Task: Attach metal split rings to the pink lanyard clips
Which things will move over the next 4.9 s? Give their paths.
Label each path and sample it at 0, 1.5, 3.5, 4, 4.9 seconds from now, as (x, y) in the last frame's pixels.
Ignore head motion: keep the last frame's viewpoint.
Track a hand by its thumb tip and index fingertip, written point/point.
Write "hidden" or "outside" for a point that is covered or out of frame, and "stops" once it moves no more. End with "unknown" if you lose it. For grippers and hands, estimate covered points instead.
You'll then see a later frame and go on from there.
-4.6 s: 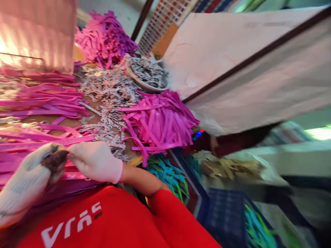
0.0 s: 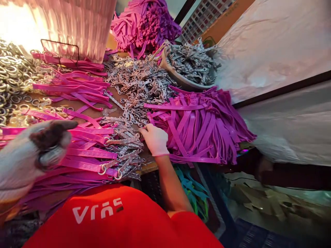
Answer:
bunch of metal rings: hidden (77, 163) hidden (70, 151) hidden
silver metal clip: hidden (157, 90) (111, 119) (92, 131) (88, 142)
right hand: (140, 128)/(142, 130) (155, 96)/(151, 96) (114, 122)/(107, 118) (96, 132)/(90, 126) (90, 145)/(93, 140)

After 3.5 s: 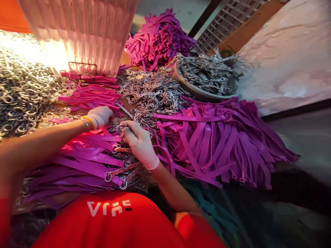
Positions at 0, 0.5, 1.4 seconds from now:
silver metal clip: (122, 127) (104, 136) (100, 146)
left hand: (113, 117)/(112, 119) (98, 138)/(96, 146) (97, 146)/(98, 152)
right hand: (124, 129)/(119, 126) (108, 138)/(103, 132) (101, 148)/(105, 144)

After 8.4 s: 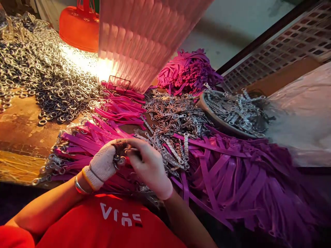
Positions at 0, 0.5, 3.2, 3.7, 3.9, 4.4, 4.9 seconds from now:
silver metal clip: hidden hidden (143, 112) (148, 128) (149, 137) (143, 144) (142, 148)
left hand: (123, 147)/(126, 143) (130, 149)/(127, 155) unknown
right hand: (131, 150)/(125, 141) (136, 148)/(132, 138) (145, 111)/(140, 117) (152, 130)/(148, 137) (150, 137)/(146, 143) (152, 148)/(144, 149) (143, 153)/(139, 146)

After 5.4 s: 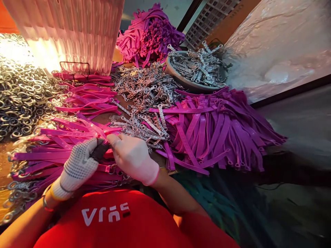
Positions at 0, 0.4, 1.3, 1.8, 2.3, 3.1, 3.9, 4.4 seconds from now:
silver metal clip: hidden hidden hidden (141, 135) (101, 145) (107, 145) (103, 135) (106, 141)
right hand: (113, 144)/(109, 142) (108, 150)/(109, 140) (144, 138)/(142, 134) (141, 133)/(138, 129) (107, 146)/(106, 146) (110, 148)/(107, 142) (110, 138)/(103, 132) (110, 141)/(106, 137)

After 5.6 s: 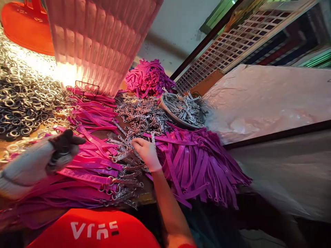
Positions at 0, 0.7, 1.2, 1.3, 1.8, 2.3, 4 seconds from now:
bunch of metal rings: (54, 161) (96, 168) (86, 174) (85, 171) (93, 180) (89, 183) hidden
silver metal clip: hidden (110, 144) (100, 161) (106, 146) (106, 152) (107, 159) (129, 128)
left hand: (76, 139)/(86, 144) (104, 155)/(108, 158) (97, 154)/(99, 158) (97, 156)/(103, 157) (105, 161)/(105, 164) (103, 157)/(103, 157) (117, 129)/(117, 127)
right hand: (132, 143)/(129, 145) (115, 152)/(112, 143) (104, 166)/(96, 164) (112, 158)/(107, 150) (110, 157)/(108, 152) (109, 161)/(105, 159) (139, 133)/(132, 132)

